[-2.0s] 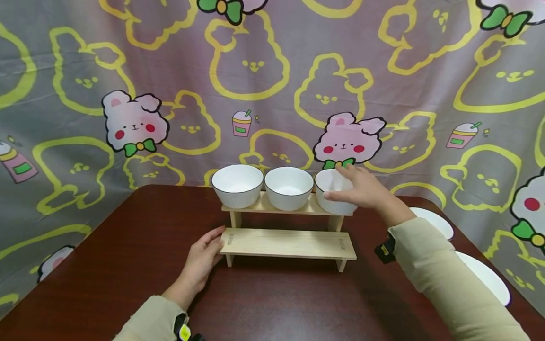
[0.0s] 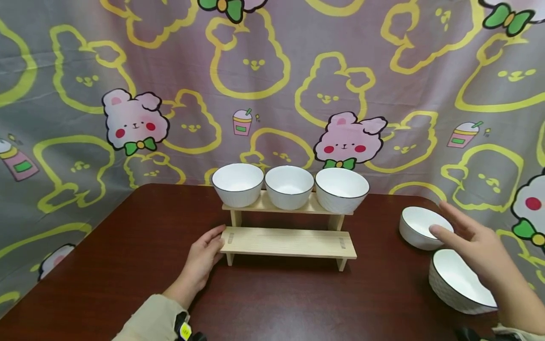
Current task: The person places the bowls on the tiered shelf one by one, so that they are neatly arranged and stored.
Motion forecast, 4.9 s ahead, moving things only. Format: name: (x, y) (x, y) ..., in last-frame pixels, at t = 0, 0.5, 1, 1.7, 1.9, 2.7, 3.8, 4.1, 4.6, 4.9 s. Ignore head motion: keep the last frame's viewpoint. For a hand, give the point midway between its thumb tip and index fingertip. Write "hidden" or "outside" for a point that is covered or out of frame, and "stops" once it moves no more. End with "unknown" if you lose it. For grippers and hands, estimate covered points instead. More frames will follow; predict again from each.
white textured bowl with dark rim: (462, 281) (462, 281) (462, 281) (462, 278) (460, 278) (454, 272) (431, 257) (419, 251) (398, 241) (392, 236)
right hand: (438, 215) (471, 243) (474, 266) (465, 269) (466, 268) (460, 264) (436, 251) (425, 244) (404, 233) (393, 229)

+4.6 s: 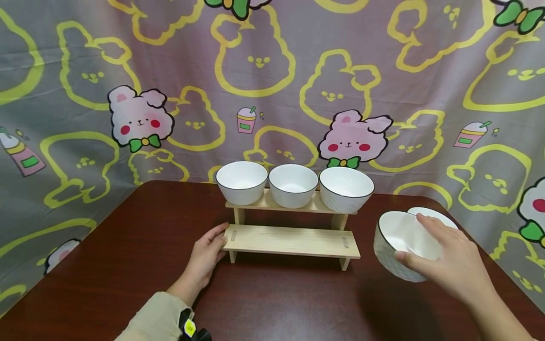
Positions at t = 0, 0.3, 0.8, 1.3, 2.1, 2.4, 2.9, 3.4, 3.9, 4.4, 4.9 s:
white textured bowl with dark rim: (407, 246) (397, 242) (377, 238) (352, 236) (316, 237) (299, 238) (277, 238) (267, 239) (261, 236) stops
right hand: (408, 233) (397, 229) (374, 226) (349, 226) (314, 230) (296, 231) (276, 232) (263, 232) (254, 230) stops

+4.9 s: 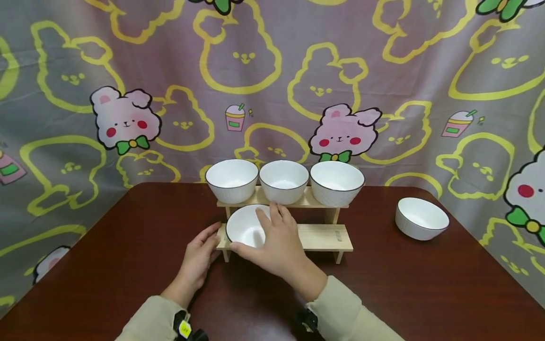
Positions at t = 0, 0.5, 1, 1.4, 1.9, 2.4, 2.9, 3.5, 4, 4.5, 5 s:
right hand: (245, 226) (274, 221) (321, 213) (376, 204) (416, 198) (429, 200) (427, 207) (421, 209) (423, 212) (427, 213) (427, 213)

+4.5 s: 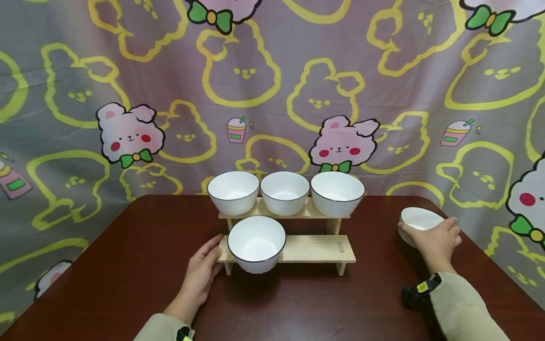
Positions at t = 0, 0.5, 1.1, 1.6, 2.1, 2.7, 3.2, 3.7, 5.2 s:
white bowl with dark rim: (423, 228) (424, 227) (421, 225) (423, 222) (418, 220) (409, 223) (392, 232) (365, 244) (312, 246)
right hand: (429, 221) (429, 222) (424, 221) (426, 218) (424, 211) (418, 210) (400, 220) (370, 231) (314, 241)

